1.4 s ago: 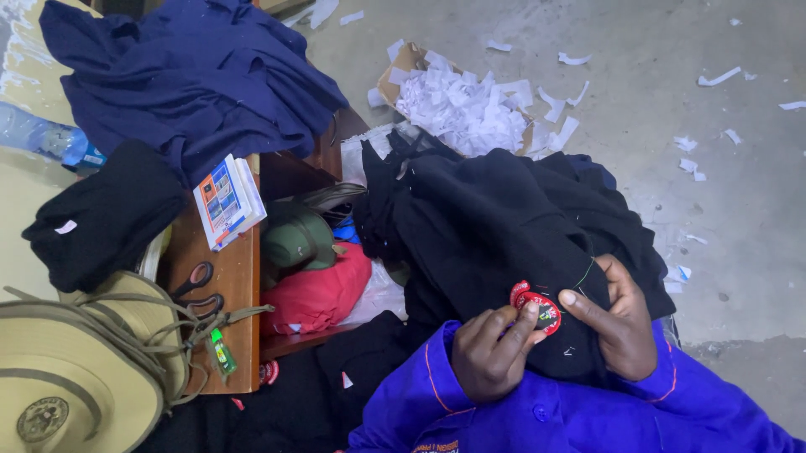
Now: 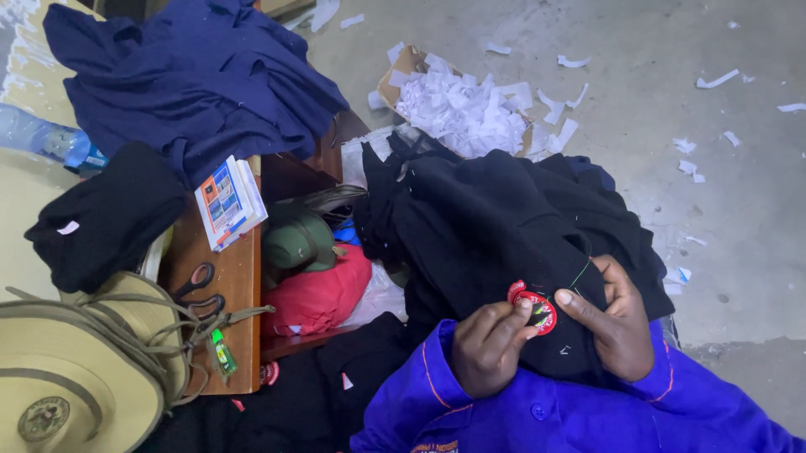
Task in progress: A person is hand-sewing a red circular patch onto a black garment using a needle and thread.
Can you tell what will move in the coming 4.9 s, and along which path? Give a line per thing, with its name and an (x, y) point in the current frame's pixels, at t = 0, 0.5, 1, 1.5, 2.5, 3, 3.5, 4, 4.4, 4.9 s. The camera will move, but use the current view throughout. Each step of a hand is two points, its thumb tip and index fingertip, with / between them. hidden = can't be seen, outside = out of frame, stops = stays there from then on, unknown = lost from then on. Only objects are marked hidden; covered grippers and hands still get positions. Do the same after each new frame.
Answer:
left hand: (537, 330)/(529, 306) (533, 331)/(528, 307) (534, 333)/(527, 307) (530, 330)/(527, 308) (529, 335)/(528, 305) (534, 335)/(531, 306) (518, 325)/(525, 301) (531, 326)/(532, 313) (527, 326)/(521, 300) (527, 320)/(519, 298)
right hand: (561, 295)/(577, 283) (562, 294)/(578, 281) (561, 296)/(579, 283) (560, 296)/(577, 283) (563, 292)/(573, 281) (563, 292)/(565, 271) (562, 292)/(566, 274) (562, 299)/(579, 287) (563, 290)/(569, 278) (564, 287)/(566, 268)

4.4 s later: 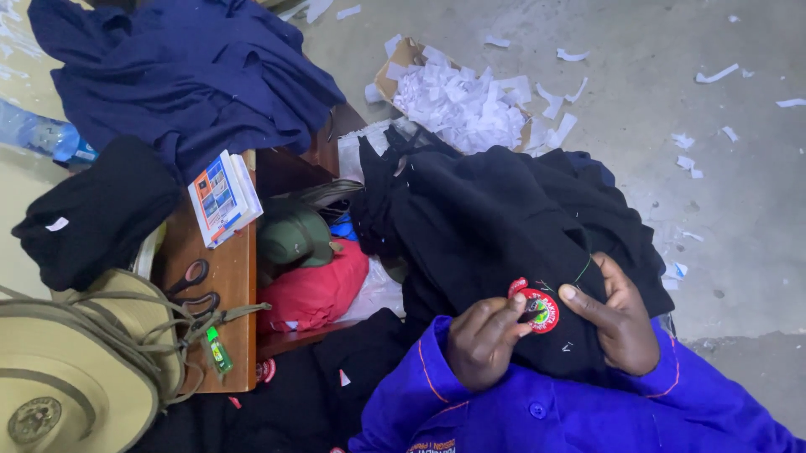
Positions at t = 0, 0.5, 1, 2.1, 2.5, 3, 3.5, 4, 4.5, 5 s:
small purple thread snips: (519, 317) (515, 311) (510, 303) (508, 290) (506, 289) (508, 306) (513, 321) (513, 331) (509, 313) (510, 320)
left hand: (528, 325)/(522, 300) (527, 319)/(520, 297) (519, 309)/(521, 290) (521, 296)/(526, 289) (523, 295)/(523, 284) (524, 316)/(523, 300) (531, 321)/(529, 308) (522, 341)/(521, 322) (522, 326)/(521, 304) (524, 328)/(523, 311)
right hand: (563, 288)/(570, 276) (565, 286)/(566, 266) (564, 289)/(565, 265) (555, 291)/(553, 252) (555, 291)/(554, 256) (565, 283)/(568, 262) (561, 285)/(574, 277) (567, 303)/(561, 259) (556, 293)/(543, 261) (558, 291)/(543, 265)

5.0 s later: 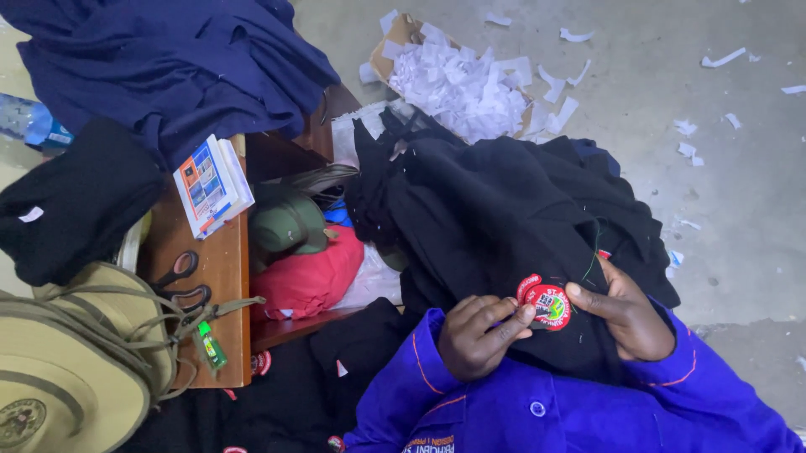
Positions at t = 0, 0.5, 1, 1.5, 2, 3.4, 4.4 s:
small purple thread snips: (516, 320) (522, 319) (522, 316) (491, 356) hidden (512, 315) (503, 310)
left hand: (531, 327)/(530, 311) (536, 324)/(538, 317) (534, 321)/(538, 312) (519, 365)/(532, 358) (530, 379)/(577, 364) (523, 323)/(515, 309) (512, 318)/(503, 308)
right hand: (566, 289)/(550, 260) (565, 289)/(553, 259) (566, 286)/(552, 263) (569, 295)/(549, 277) (588, 273)/(558, 259) (566, 287)/(554, 274) (563, 292)/(551, 255)

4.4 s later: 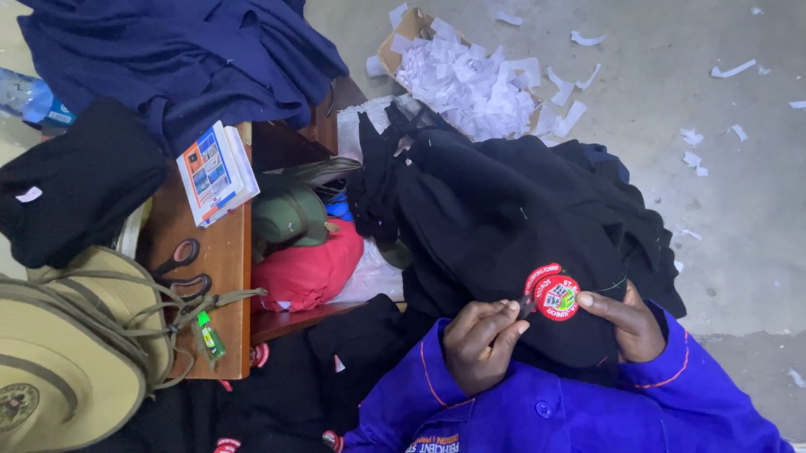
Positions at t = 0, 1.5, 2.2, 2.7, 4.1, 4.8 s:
small purple thread snips: (516, 313) (520, 316) (529, 322) (512, 342) (548, 316) (546, 314)
left hand: (525, 322)/(516, 311) (527, 323)/(524, 308) (539, 329)/(539, 316) (555, 368)/(548, 294) (556, 326)/(553, 289) (553, 322)/(553, 291)
right hand: (577, 298)/(565, 259) (572, 300)/(561, 290) (572, 305)/(561, 295) (599, 278)/(567, 274) (587, 284)/(572, 266) (589, 284)/(570, 263)

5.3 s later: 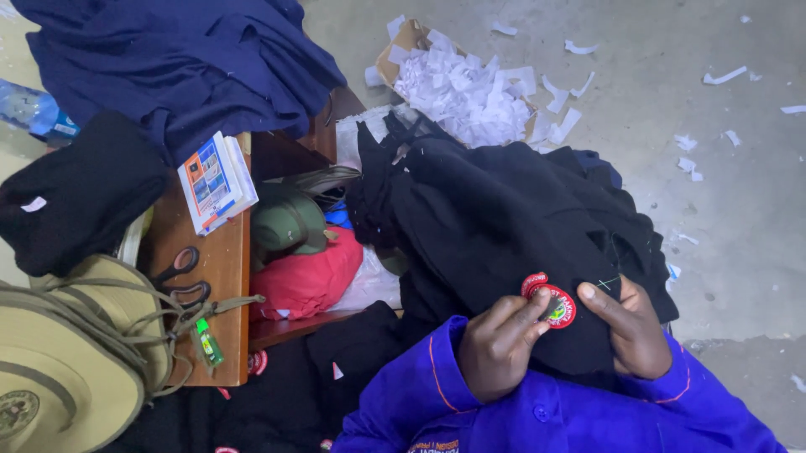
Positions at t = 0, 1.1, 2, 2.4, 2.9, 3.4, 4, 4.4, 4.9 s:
small purple thread snips: (539, 315) (532, 324) (533, 325) (532, 320) (533, 318) (534, 322) (534, 320) (533, 318) (520, 317)
left hand: (543, 323)/(546, 294) (540, 330)/(539, 303) (540, 332)/(539, 305) (538, 321)/(540, 307) (538, 321)/(538, 305) (536, 329)/(538, 306) (539, 323)/(540, 306) (539, 322)/(538, 304) (530, 320)/(533, 305)
right hand: (581, 288)/(567, 284) (578, 296)/(566, 284) (576, 297)/(565, 287) (573, 297)/(561, 287) (576, 297)/(562, 284) (577, 297)/(564, 280) (576, 297)/(563, 285) (575, 297)/(561, 284) (572, 300)/(562, 262)

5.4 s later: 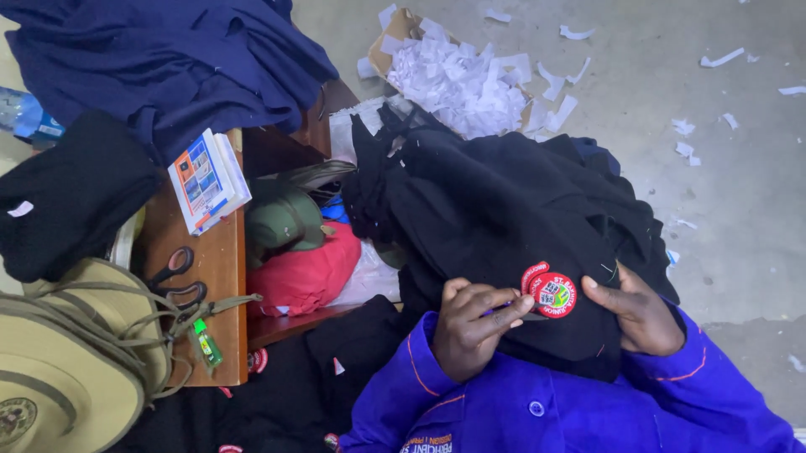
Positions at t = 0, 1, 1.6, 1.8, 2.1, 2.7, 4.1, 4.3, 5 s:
black garment with red round patch: (516, 252) (515, 250) (517, 249) (515, 250) (515, 250) (512, 252) hidden (497, 231) (489, 244)
small purple thread snips: (514, 310) (512, 302) (513, 300) (513, 311) (514, 309) (515, 315) hidden hidden (176, 329)
green lighter: (206, 344) (206, 344) (206, 344) (206, 344) (206, 344) (206, 344) (206, 344) (186, 329) (131, 345)
left hand: (520, 313)/(532, 303) (523, 304)/(533, 303) (519, 305)/(516, 282) (518, 315)/(519, 295) (526, 317)/(526, 296) (530, 320)/(530, 310) (216, 322)/(204, 319) (196, 324)/(183, 325) (77, 421)/(82, 411)
right hand: (582, 282)/(563, 248) (576, 284)/(552, 257) (569, 296)/(557, 255) (574, 292)/(555, 252) (570, 294)/(564, 258) (566, 294)/(554, 260) unknown

